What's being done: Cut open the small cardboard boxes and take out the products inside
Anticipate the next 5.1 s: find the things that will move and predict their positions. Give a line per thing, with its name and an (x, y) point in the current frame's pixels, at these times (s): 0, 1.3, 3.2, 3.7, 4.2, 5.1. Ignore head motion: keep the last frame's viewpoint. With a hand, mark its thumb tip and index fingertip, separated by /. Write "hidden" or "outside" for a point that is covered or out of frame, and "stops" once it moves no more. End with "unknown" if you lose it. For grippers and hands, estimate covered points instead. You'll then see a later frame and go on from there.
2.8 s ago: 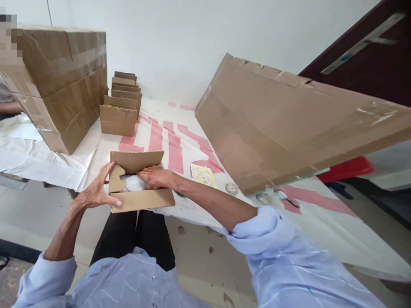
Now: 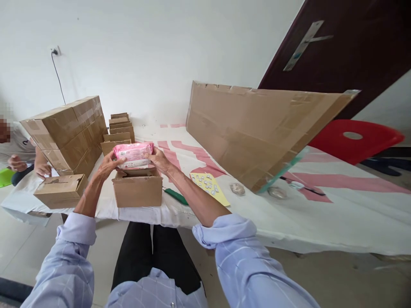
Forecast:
small cardboard box: (138, 187) (128, 169) (117, 154) stops
pink and white packet: (134, 155) (123, 155) hidden hidden hidden hidden
small cardboard box: (61, 191) (61, 191) (81, 192) (134, 189) (140, 191) (140, 194)
green utility knife: (176, 197) (176, 197) (176, 197) (167, 189) (177, 196) (168, 191)
left hand: (127, 159)/(125, 151) (107, 168)/(104, 167) (63, 188)/(56, 189) (119, 190)/(113, 183) (124, 195)/(116, 189) (123, 199)/(118, 193)

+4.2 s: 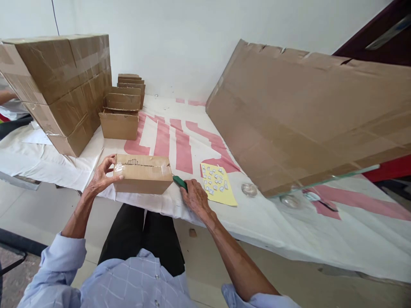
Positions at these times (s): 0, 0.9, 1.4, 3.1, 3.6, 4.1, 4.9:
green utility knife: (180, 182) (174, 178) (175, 182) (178, 167) (181, 168) (181, 187) (188, 192)
left hand: (123, 176)/(114, 167) (121, 181)/(116, 173) (126, 187)/(122, 175) (122, 189)/(121, 168) (128, 188)/(127, 167) (125, 190)/(123, 159) (111, 191)/(120, 163)
right hand: (183, 187)/(182, 186) (174, 184)/(172, 182) (173, 188)/(172, 186) (172, 165)/(180, 169) (175, 170)/(184, 175) (177, 183)/(178, 184) (170, 199)/(169, 208)

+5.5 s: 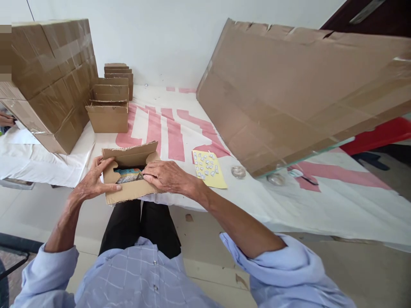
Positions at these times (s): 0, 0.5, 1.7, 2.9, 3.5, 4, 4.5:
colorful patterned packet: (130, 175) (130, 175) (128, 169) (139, 111) (133, 125) (108, 132) (112, 130)
left hand: (121, 187)/(116, 159) (123, 181)/(120, 162) (115, 187)/(107, 153) (124, 113)/(121, 112) (127, 127)/(120, 126) (105, 134)/(97, 131) (107, 132)/(102, 127)
right hand: (144, 176)/(144, 181) (161, 168)/(165, 167) (146, 158)/(146, 164) (151, 107)/(152, 116) (142, 122)/(146, 128) (159, 150)/(154, 148) (152, 147)/(152, 148)

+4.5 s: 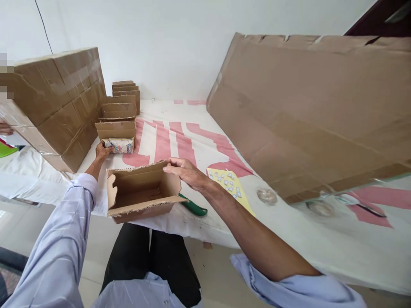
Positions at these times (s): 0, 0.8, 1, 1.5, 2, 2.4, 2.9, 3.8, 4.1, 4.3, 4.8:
small cardboard box: (143, 192) (155, 189) (151, 186) (154, 191) (160, 189) (162, 189) stops
colorful patterned packet: (119, 146) (109, 158) stops
small white label sticker: hidden (126, 202) (126, 202) (126, 202) (158, 201) (162, 202) (164, 203) stops
left hand: (114, 148)/(109, 144) (131, 217)/(122, 173) (135, 218)/(121, 177) (153, 222)/(138, 177) (163, 221)/(145, 177) (165, 222)/(148, 178) (166, 222)/(151, 179) (159, 222)/(149, 179) (159, 223)/(150, 181) stops
right hand: (161, 170)/(161, 169) (183, 178)/(181, 174) (182, 175)/(182, 172) (155, 199)/(147, 201) (160, 199)/(159, 203) (163, 200)/(162, 204) (164, 198)/(164, 203) (171, 199)/(163, 201) (171, 200)/(165, 204) stops

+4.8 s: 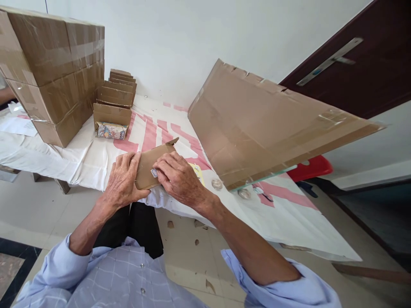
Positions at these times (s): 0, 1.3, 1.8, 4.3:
small cardboard box: (153, 165) (155, 167) (155, 167) (127, 155)
small white label sticker: (154, 173) (156, 174) (157, 174) (192, 181)
left hand: (145, 188)/(144, 154) (146, 190)/(147, 155) (145, 190)/(147, 157) (116, 177)/(112, 145)
right hand: (158, 170)/(152, 173) (159, 168)/(156, 174) (160, 166)/(157, 174) (191, 183)/(191, 185)

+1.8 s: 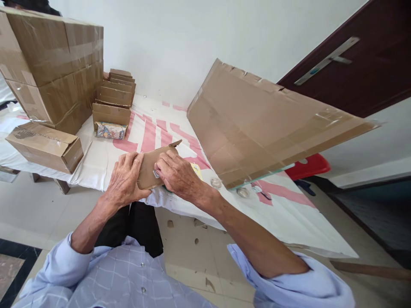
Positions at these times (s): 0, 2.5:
small cardboard box: (154, 167) (126, 154)
small white label sticker: (156, 174) (192, 180)
left hand: (144, 189)/(146, 156) (116, 177)/(111, 145)
right hand: (160, 166)/(156, 173) (191, 183)/(191, 185)

